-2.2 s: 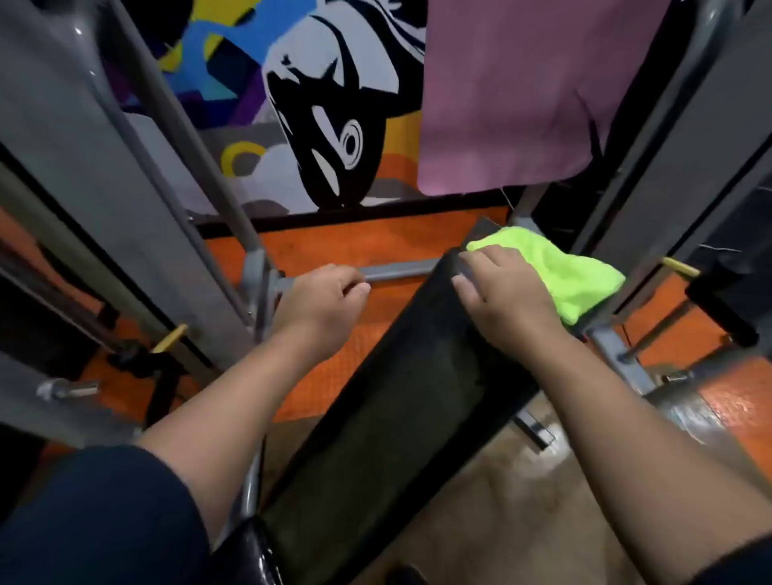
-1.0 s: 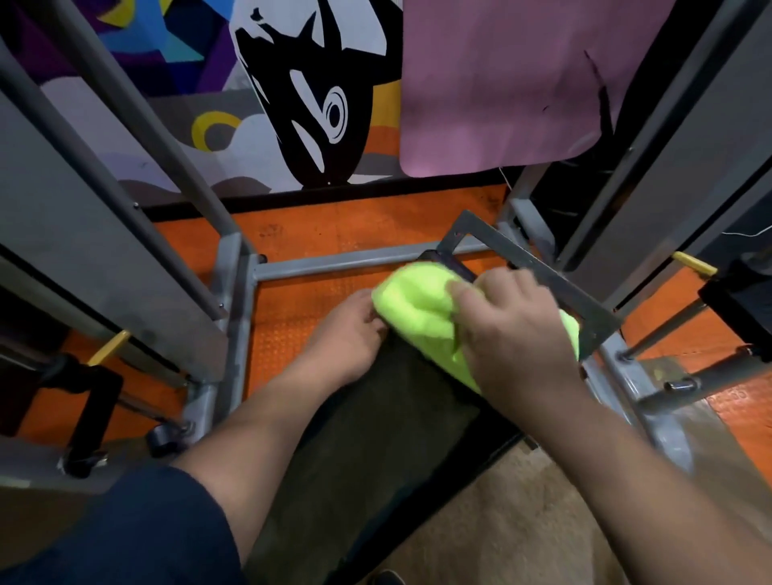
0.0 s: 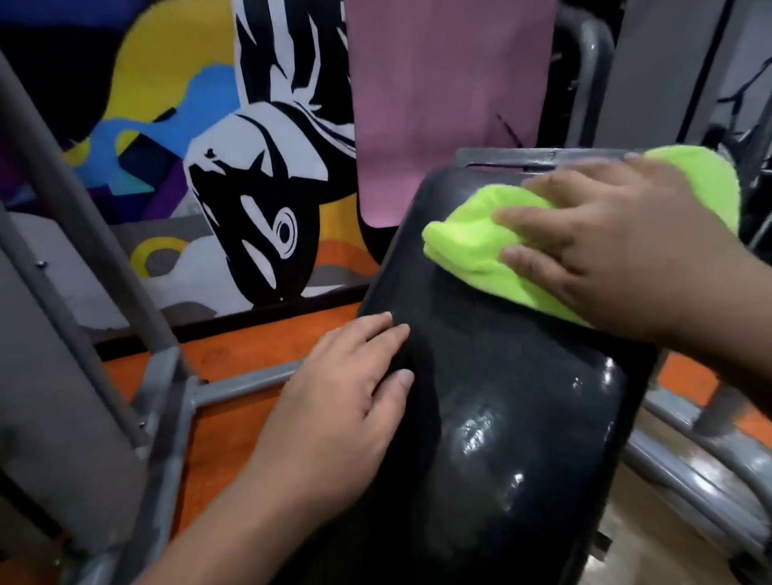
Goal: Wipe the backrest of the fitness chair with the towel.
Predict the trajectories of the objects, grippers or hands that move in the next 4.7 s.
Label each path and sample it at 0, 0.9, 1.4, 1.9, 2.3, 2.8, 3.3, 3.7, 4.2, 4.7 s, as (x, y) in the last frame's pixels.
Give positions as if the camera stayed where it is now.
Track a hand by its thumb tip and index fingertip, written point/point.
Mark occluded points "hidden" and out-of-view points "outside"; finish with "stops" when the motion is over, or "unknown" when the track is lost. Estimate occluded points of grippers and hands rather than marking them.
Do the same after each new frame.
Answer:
neon yellow-green towel: (573, 235) (607, 231) (594, 240) (570, 236) (545, 248) (603, 219) (586, 215) (554, 237) (538, 211) (494, 232)
left hand: (409, 371)/(412, 318) (363, 510)/(336, 441) (397, 549)/(373, 491) (353, 543)/(363, 484) (351, 537)/(362, 485) (360, 546)/(364, 484) (361, 543)/(361, 481) (363, 550)/(360, 483) (358, 549)/(359, 481) (366, 567)/(362, 482)
right hand: (508, 244)/(509, 228) (521, 231)/(528, 205) (505, 244)/(488, 224) (477, 239)/(479, 225) (466, 256)/(470, 237) (521, 217)/(522, 186) (503, 215)/(512, 188) (468, 261)/(463, 228) (457, 214)/(466, 204) (427, 244)/(432, 226)

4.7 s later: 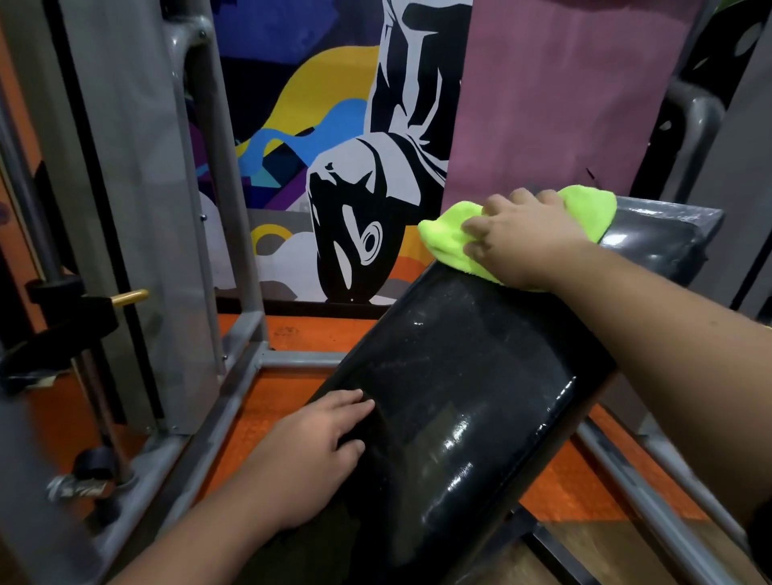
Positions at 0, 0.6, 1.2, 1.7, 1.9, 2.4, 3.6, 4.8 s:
neon yellow-green towel: (516, 234) (499, 226) (487, 229) (473, 245) (467, 246) (488, 239) (499, 256) (520, 284)
left hand: (364, 433)/(377, 383) (361, 431)/(373, 382) (361, 433)/(373, 381) (362, 433)/(374, 383) (361, 434)/(373, 384) (360, 434)/(373, 385) (357, 436)/(372, 386) (334, 442)/(374, 387)
right hand: (468, 237)/(477, 230) (449, 230)/(458, 222) (432, 238)/(436, 229) (426, 259)/(429, 247) (418, 263)/(421, 251) (437, 253)/(439, 238) (447, 271)/(453, 256) (461, 304)/(488, 293)

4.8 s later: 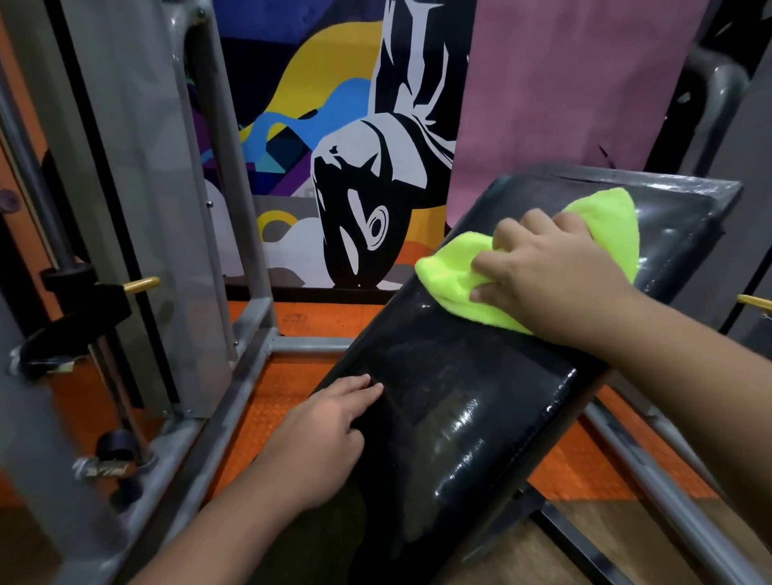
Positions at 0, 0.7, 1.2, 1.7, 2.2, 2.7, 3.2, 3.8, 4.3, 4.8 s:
neon yellow-green towel: (533, 264) (563, 269) (563, 282) (551, 283) (565, 295) (539, 312) (546, 295) (528, 306) (540, 310) (505, 308)
right hand: (473, 285)/(500, 274) (504, 283)/(522, 270) (504, 301)/(522, 288) (493, 301)/(516, 293) (511, 313)/(528, 300) (488, 332)/(507, 320) (491, 314)/(511, 306) (471, 322)/(493, 316) (490, 327)/(509, 317) (457, 329)/(480, 322)

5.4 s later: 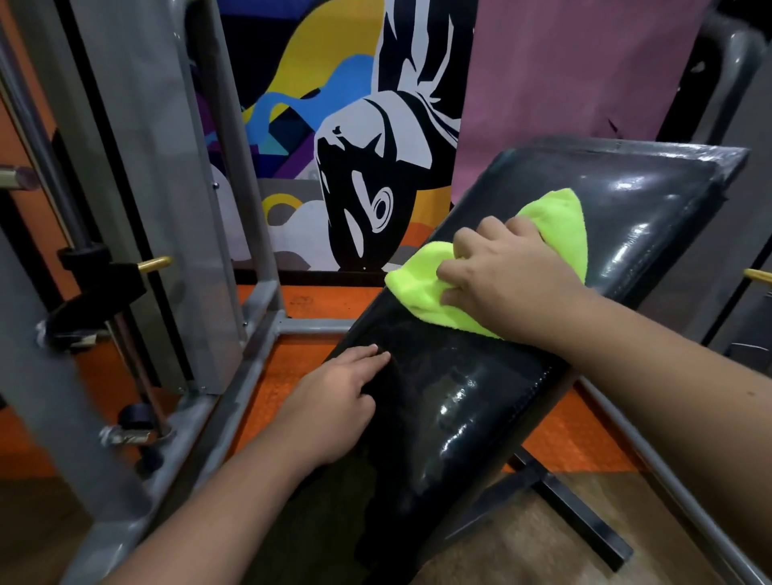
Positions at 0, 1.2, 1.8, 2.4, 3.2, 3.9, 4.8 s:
neon yellow-green towel: (492, 268) (466, 271) (460, 265) (439, 269) (423, 263) (409, 265) (402, 277)
left hand: (359, 393)/(392, 341) (360, 395)/(391, 343) (359, 394)/(391, 343) (354, 394)/(382, 342) (336, 398)/(362, 358) (337, 404)/(360, 356) (337, 407)/(360, 355)
right hand: (449, 289)/(469, 282) (418, 291)/(431, 276) (411, 288)/(420, 273) (394, 286)/(401, 271) (378, 279)/(385, 265) (361, 285)/(365, 267) (356, 294)/(359, 277)

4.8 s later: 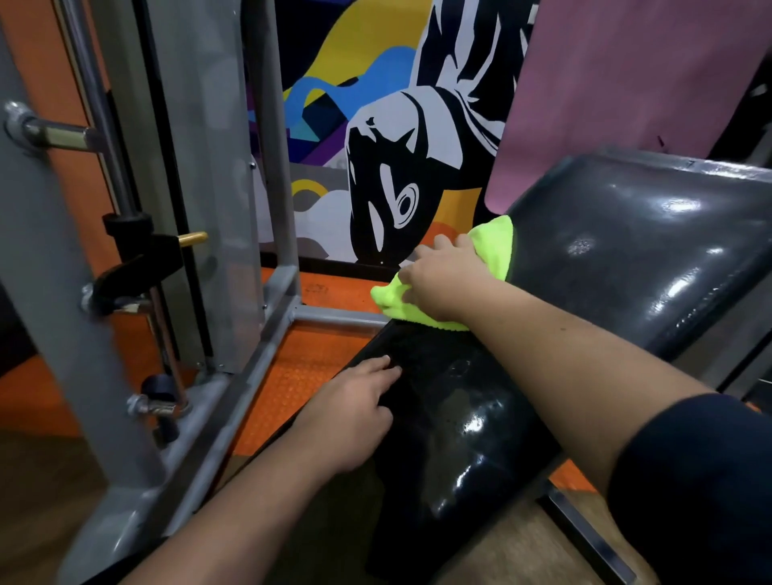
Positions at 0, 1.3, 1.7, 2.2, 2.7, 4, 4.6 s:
neon yellow-green towel: (449, 277) (468, 303) (472, 302) (484, 315) (489, 326) (509, 333) (524, 339)
right hand: (401, 289)/(403, 273) (423, 314)/(427, 298) (421, 311)/(429, 297) (433, 323)/(444, 313) (447, 343)/(464, 334) (461, 345)/(477, 344) (480, 350)/(492, 352)

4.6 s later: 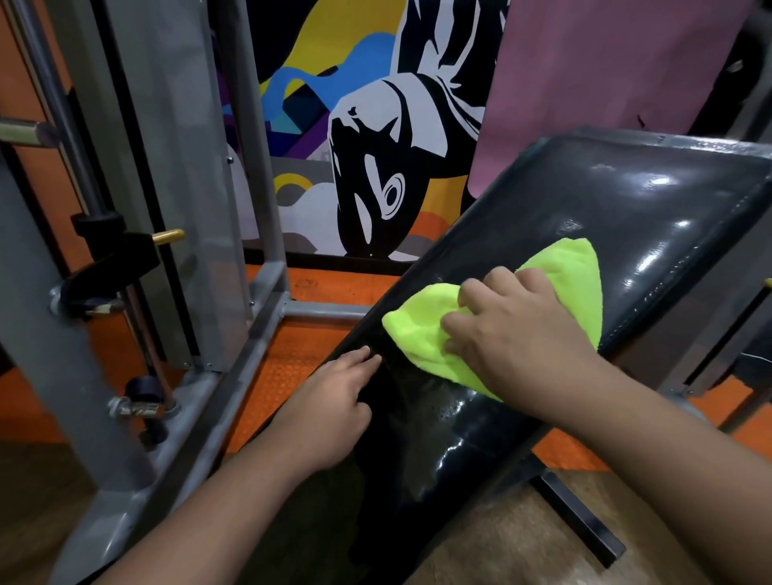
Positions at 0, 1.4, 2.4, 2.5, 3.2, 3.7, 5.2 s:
neon yellow-green towel: (501, 322) (515, 363) (518, 354) (502, 366) (492, 388) (478, 371) (445, 363)
left hand: (353, 401)/(381, 344) (355, 405)/(384, 346) (351, 405)/(378, 346) (351, 405)/(377, 350) (338, 413)/(361, 383) (336, 424)/(365, 386) (332, 437)/(365, 394)
right hand: (458, 334)/(470, 336) (477, 386)/(474, 367) (475, 370)/(480, 361) (466, 391)/(469, 381) (460, 415)/(461, 406) (456, 400)/(447, 388) (413, 381)/(422, 381)

